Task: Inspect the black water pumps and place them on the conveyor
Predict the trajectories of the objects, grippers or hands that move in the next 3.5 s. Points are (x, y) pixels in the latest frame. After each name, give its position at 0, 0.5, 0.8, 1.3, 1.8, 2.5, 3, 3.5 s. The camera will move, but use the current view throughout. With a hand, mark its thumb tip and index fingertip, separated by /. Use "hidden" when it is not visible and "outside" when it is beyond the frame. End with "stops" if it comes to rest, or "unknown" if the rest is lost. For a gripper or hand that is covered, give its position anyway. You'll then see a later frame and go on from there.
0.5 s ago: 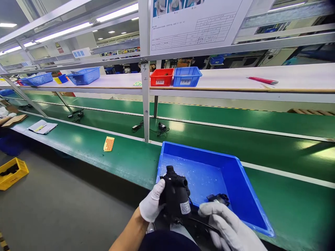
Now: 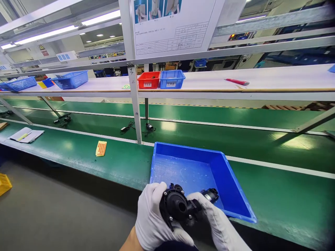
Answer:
black water pump with cable: (177, 205) (179, 211) (178, 213) (179, 214) (180, 216) (177, 213) (175, 209) (175, 207)
right hand: (199, 200)/(186, 208) (206, 203)/(190, 217) (212, 205)/(192, 225) (207, 205)/(191, 222) (212, 208)/(193, 226) (211, 207)/(194, 227) (204, 201)/(190, 224) (202, 198)/(191, 221)

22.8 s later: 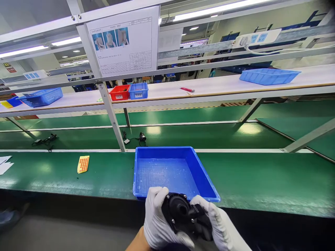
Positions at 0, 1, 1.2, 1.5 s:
black water pump with cable: (179, 211) (172, 204) stops
left hand: outside/(164, 190) (187, 250)/(154, 182) (186, 247)/(155, 182) (185, 248)/(154, 183)
right hand: (206, 203)/(194, 218) (198, 197)/(188, 215) stops

